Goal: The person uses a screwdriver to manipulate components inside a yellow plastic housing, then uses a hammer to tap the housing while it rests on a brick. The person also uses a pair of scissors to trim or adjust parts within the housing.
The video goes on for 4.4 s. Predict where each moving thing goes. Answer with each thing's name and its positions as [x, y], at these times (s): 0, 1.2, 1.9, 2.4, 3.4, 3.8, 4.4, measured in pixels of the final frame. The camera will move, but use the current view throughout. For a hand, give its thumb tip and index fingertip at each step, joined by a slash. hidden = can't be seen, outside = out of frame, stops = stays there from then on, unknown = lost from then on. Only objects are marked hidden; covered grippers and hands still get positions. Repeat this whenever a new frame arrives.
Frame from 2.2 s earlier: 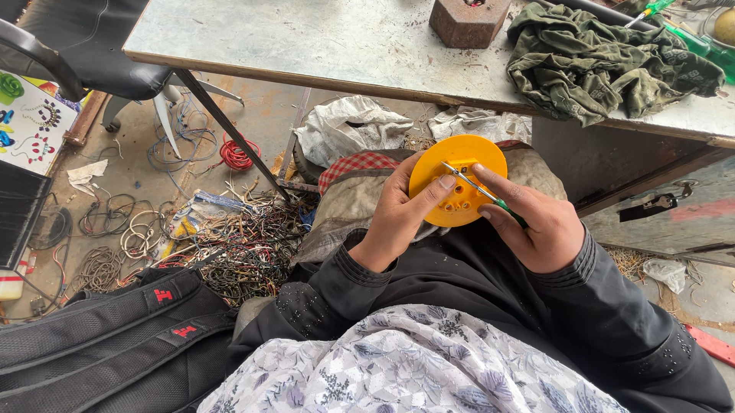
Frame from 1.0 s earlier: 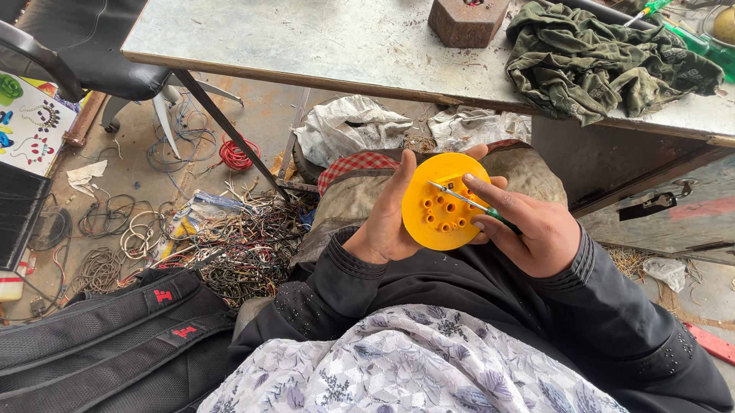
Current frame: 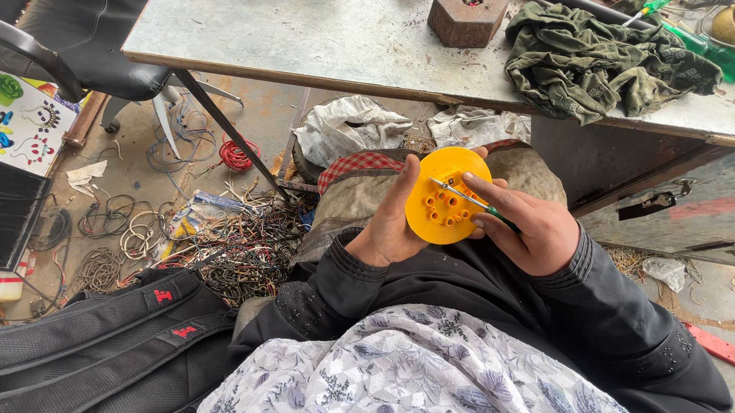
yellow round plastic housing: [448, 195] [443, 193] [454, 188] [456, 188] [456, 178] [457, 171] [455, 172]
green-handled screwdriver: [479, 204] [472, 206] [480, 202] [480, 202] [474, 198] [470, 199] [464, 205]
left hand: [403, 154]/[479, 155] [431, 188]/[454, 130] [452, 191]/[460, 149] [458, 217]/[469, 179] [461, 203]/[462, 171] [461, 200]/[455, 167] [456, 202]/[452, 165]

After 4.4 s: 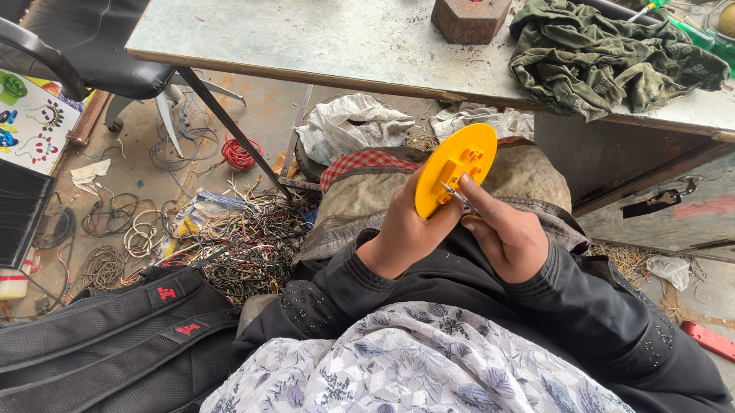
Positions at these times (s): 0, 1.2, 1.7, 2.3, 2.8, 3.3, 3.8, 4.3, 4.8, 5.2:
yellow round plastic housing: [456, 170] [441, 166] [437, 164] [457, 163] [450, 169] stops
green-handled screwdriver: [465, 202] [449, 203] [448, 206] [474, 199] [470, 201] [467, 209] stops
left hand: [457, 199]/[453, 163] [449, 193]/[447, 171] [455, 189]/[451, 172] [470, 216]/[464, 170] [459, 209]/[449, 141] [457, 209]/[461, 165] [456, 199]/[451, 132] [459, 193]/[452, 125] [460, 200]/[448, 121] [459, 200]/[449, 121]
right hand: [469, 224]/[463, 178] [455, 228]/[448, 181] [451, 231]/[441, 183] [482, 222]/[461, 182] [481, 222]/[458, 184] [474, 227]/[454, 190] stops

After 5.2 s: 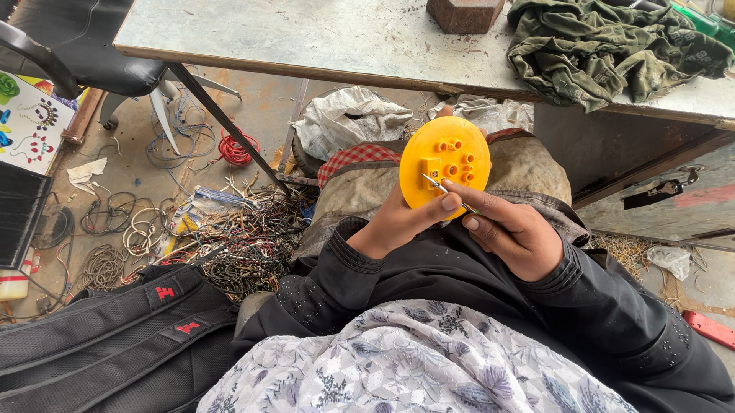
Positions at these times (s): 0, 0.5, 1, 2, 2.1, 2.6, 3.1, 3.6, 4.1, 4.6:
yellow round plastic housing: [444, 168] [441, 172] [438, 174] [412, 173] stops
green-handled screwdriver: [465, 205] [456, 205] [453, 207] [439, 205] stops
left hand: [457, 196]/[447, 116] [394, 163]/[456, 112] [362, 138]/[454, 116] [400, 171]/[397, 112] [400, 171]/[399, 112] [402, 167]/[401, 113] stops
right hand: [470, 225]/[450, 189] [466, 227]/[445, 188] [463, 228]/[440, 190] [452, 227]/[431, 194] stops

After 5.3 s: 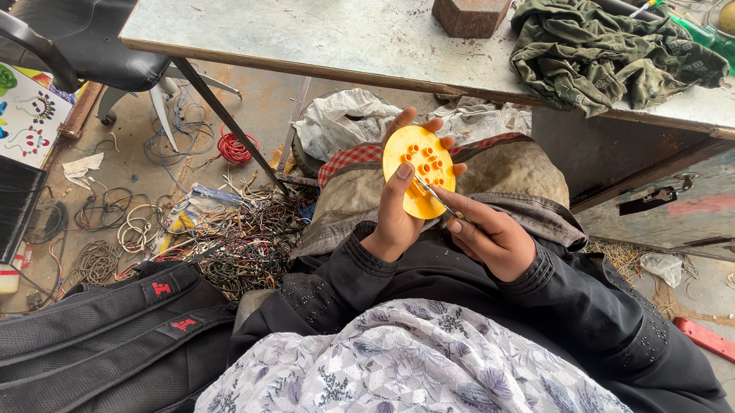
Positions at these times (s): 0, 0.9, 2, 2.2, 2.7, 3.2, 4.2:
green-handled screwdriver: [446, 204] [446, 205] [446, 205] [447, 206] [446, 199] [442, 196] [471, 208]
left hand: [406, 163]/[413, 110] [406, 161]/[413, 112] [407, 165]/[410, 110] [385, 161]/[412, 108] [389, 135]/[443, 109] [460, 206]/[387, 137] [438, 200]/[399, 109]
right hand: [454, 226]/[433, 193] [454, 228]/[434, 193] [456, 228]/[435, 193] [455, 228]/[434, 192] [467, 228]/[448, 187] [461, 222]/[440, 187] [472, 227]/[455, 182]

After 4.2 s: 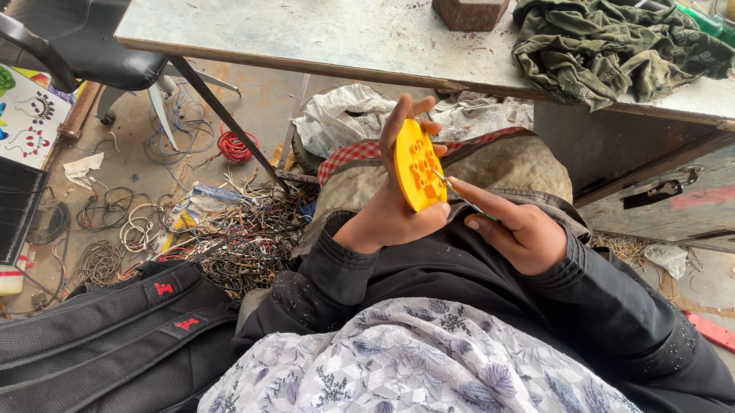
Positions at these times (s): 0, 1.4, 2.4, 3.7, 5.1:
yellow round plastic housing: [420, 168] [430, 156] [435, 157] [428, 149] [383, 152]
green-handled screwdriver: [473, 205] [487, 208] [494, 215] [453, 178] [466, 195]
left hand: [440, 197]/[400, 105] [452, 191]/[412, 108] [452, 198]/[431, 99] [398, 141]/[452, 119] [371, 139]/[392, 139]
right hand: [475, 224]/[458, 179] [479, 224]/[466, 171] [486, 232]/[469, 177] [475, 224]/[461, 176] [468, 207]/[464, 192]

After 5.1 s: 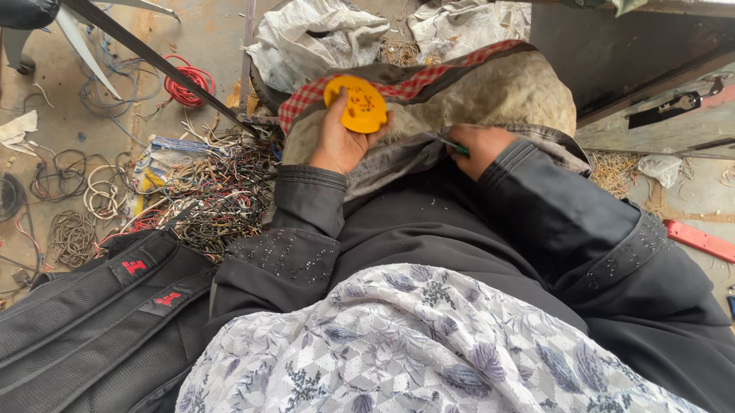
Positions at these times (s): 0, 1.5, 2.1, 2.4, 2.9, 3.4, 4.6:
yellow round plastic housing: [356, 104] [364, 108] [347, 62] outside outside stops
green-handled screwdriver: [452, 145] [525, 9] outside outside outside outside outside
left hand: [340, 90]/[365, 88] [346, 93]/[371, 91] [314, 41]/[372, 37] outside outside outside outside
right hand: [455, 158]/[450, 142] [504, 27]/[505, 14] outside outside outside outside outside

